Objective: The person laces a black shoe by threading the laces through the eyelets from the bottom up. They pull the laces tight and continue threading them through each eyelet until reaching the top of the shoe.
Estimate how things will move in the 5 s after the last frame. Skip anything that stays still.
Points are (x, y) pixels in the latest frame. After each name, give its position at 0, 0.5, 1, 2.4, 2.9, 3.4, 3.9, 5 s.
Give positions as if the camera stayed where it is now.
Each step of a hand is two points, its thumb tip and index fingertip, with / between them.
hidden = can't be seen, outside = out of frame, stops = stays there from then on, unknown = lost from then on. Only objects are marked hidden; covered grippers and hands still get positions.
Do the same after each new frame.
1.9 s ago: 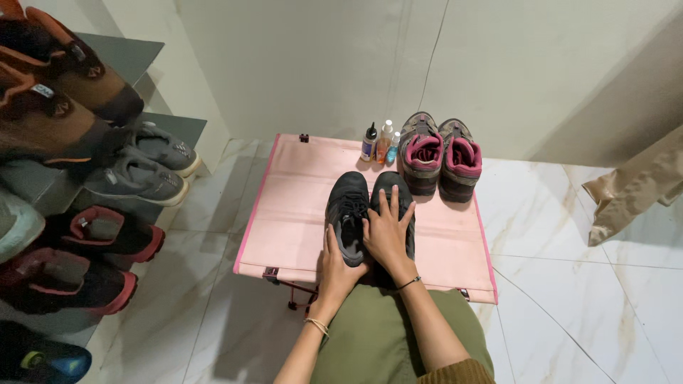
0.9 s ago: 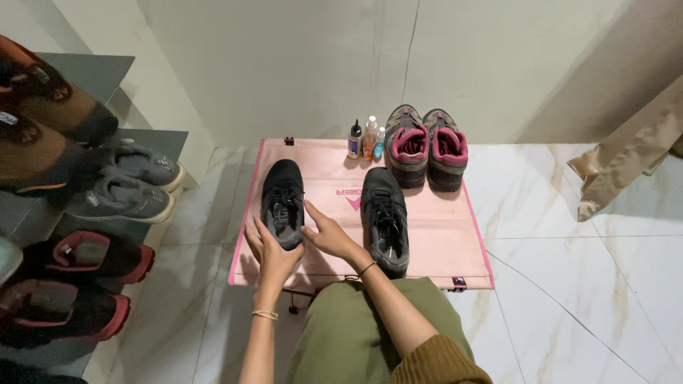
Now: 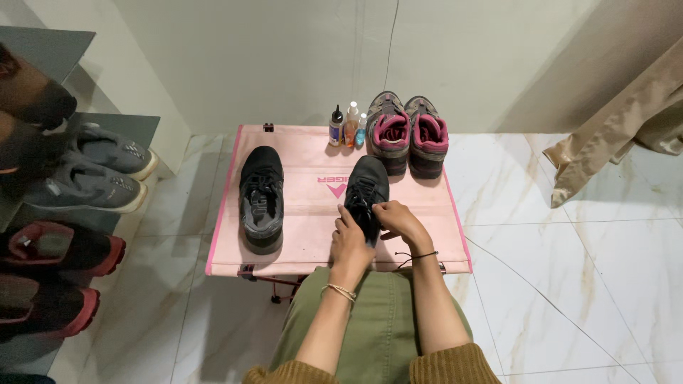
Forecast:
black sneaker: (366, 199) (353, 213) stops
black shoelace: (364, 194) (356, 202) (355, 206) (354, 207) (353, 202) (348, 197) (351, 200) (357, 194)
left hand: (372, 255)/(339, 206) (326, 234)/(303, 200) (362, 241)/(313, 215) (338, 197)/(321, 202) (338, 202)/(328, 201) (339, 199)/(337, 190) (346, 205)/(348, 194) (345, 198)/(346, 194)
right hand: (374, 208)/(374, 209) (374, 200)/(367, 198) (373, 191)/(371, 191) (356, 222)/(366, 212) (356, 209)/(362, 196) (355, 203)/(352, 193) (354, 201)/(358, 200) (374, 187)/(371, 190)

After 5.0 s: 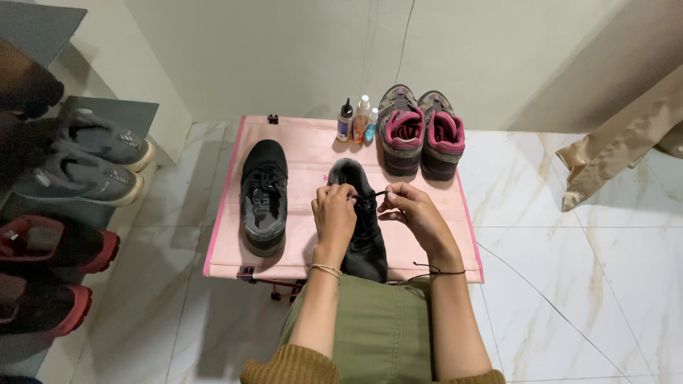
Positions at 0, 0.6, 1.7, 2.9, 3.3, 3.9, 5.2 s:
black sneaker: (360, 221) (358, 219) (357, 206) (355, 209) (355, 206) (353, 200) (360, 208)
left hand: (355, 201)/(355, 197) (358, 209)/(362, 196) (351, 186)/(339, 164) (356, 209)/(356, 204) (354, 183)/(351, 177) (334, 158)/(334, 154) (359, 218)/(362, 213)
right hand: (388, 194)/(384, 196) (411, 195)/(408, 202) (365, 207)/(365, 199) (373, 216)/(371, 209) (373, 212)/(374, 207) (367, 210)/(363, 190) (372, 213)/(374, 217)

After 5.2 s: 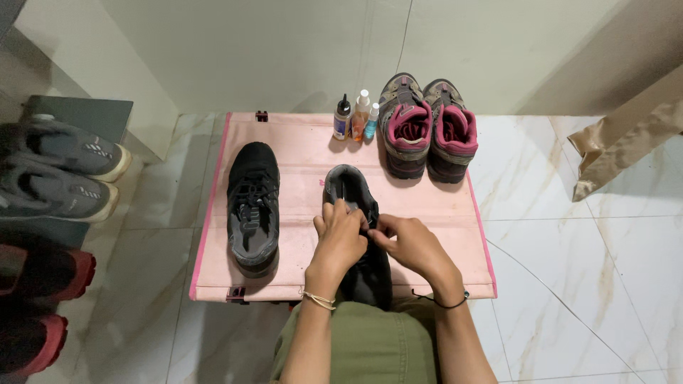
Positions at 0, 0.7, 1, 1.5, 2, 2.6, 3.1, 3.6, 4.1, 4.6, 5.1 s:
black shoelace: (367, 231) (395, 197) (361, 236) (384, 217) (377, 213) (378, 220) stops
left hand: (359, 238)/(362, 233) (394, 200)/(391, 204) (345, 173)/(351, 183) (387, 191)/(398, 169) (383, 257)/(373, 250) (373, 226)/(335, 204) (376, 222)/(327, 203) stops
right hand: (374, 235)/(377, 239) (431, 187)/(426, 173) (409, 197)/(408, 183) (393, 218)/(391, 218) (391, 215)/(386, 200) (381, 220)/(379, 222) (381, 235)/(383, 236) (382, 222)/(381, 220) (384, 219)/(380, 217) (387, 238)/(387, 239) (382, 222)/(383, 221)

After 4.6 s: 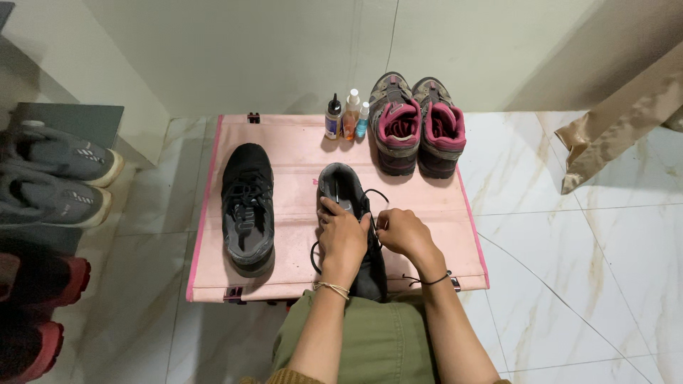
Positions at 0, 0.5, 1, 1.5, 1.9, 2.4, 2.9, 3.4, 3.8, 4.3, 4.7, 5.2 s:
black shoelace: (375, 222) (373, 217) (375, 223) (377, 232) (375, 227) (375, 222) (377, 227) (374, 225) (375, 226) (373, 226) (371, 240) (346, 224)
left hand: (367, 215)/(321, 199) (368, 216)/(321, 200) (370, 215)/(321, 200) (369, 216)/(321, 200) (370, 216)/(322, 200) (369, 215)/(321, 199) (369, 215)/(321, 199) (369, 214)/(321, 198) (368, 216)/(321, 198) (357, 210)/(323, 200) (337, 213)/(329, 217) (325, 191)/(332, 198)
right hand: (380, 232)/(380, 234) (375, 217)/(376, 216) (378, 221)/(377, 219) (382, 233)/(382, 234) (376, 219)/(375, 219) (376, 218)/(373, 210) (384, 226)/(381, 225) (383, 218)/(377, 219) (378, 216)/(375, 213) (387, 219)/(382, 219) (395, 228)/(395, 225) (357, 229)/(356, 223)

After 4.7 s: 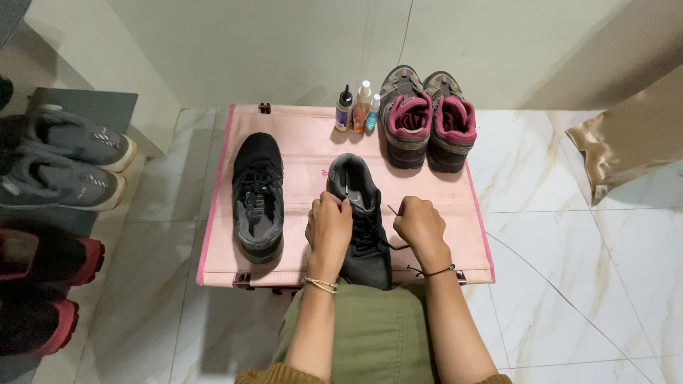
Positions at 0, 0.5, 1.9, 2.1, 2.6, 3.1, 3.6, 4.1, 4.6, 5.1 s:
black shoelace: (379, 230) (356, 213) (356, 206) (355, 206) (350, 207) (351, 209) (358, 209) (371, 212) (355, 206) (357, 206)
left hand: (346, 202)/(338, 207) (335, 179)/(342, 187) (336, 202)/(337, 197) (346, 211)/(342, 208) (341, 217)/(341, 209) (334, 202)/(328, 194) (371, 193)/(364, 192) (345, 210)/(339, 209) (340, 215)/(341, 210) (359, 231)/(359, 235)
right hand: (403, 219)/(403, 216) (366, 218)/(365, 212) (353, 231)/(355, 224) (358, 235)/(358, 230) (362, 222)/(355, 212) (358, 219)/(355, 206) (364, 203)/(362, 197) (408, 187)/(416, 173) (358, 211)/(355, 208) (353, 215)/(355, 215)

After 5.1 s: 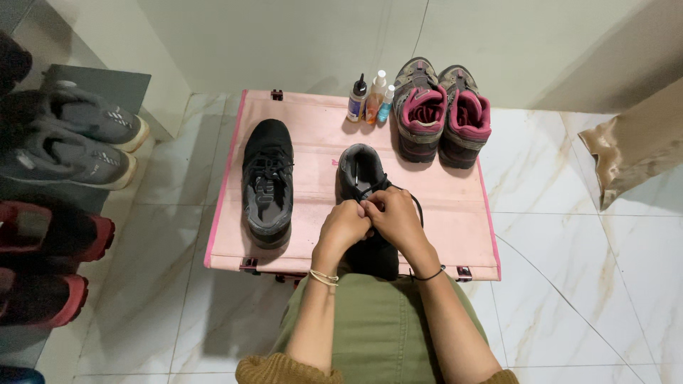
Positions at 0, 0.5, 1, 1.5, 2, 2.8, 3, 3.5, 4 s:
black shoelace: (368, 196) (366, 197) (370, 189) (368, 192) (363, 197) (363, 193) (365, 189) (361, 201) (363, 209)
left hand: (369, 221)/(368, 225) (354, 202)/(346, 206) (359, 197)/(346, 199) (358, 208)/(349, 209) (359, 211)/(356, 220) (353, 205)/(348, 182) (345, 193)/(350, 182) (356, 194)/(350, 198) (341, 196)/(349, 196)
right hand: (364, 205)/(366, 205) (364, 213)/(369, 215) (364, 237)/(373, 236) (374, 209)/(375, 212) (362, 206)/(363, 208) (354, 207)/(363, 207) (350, 209)/(363, 207) (362, 216)/(369, 213) (372, 214)/(376, 215)

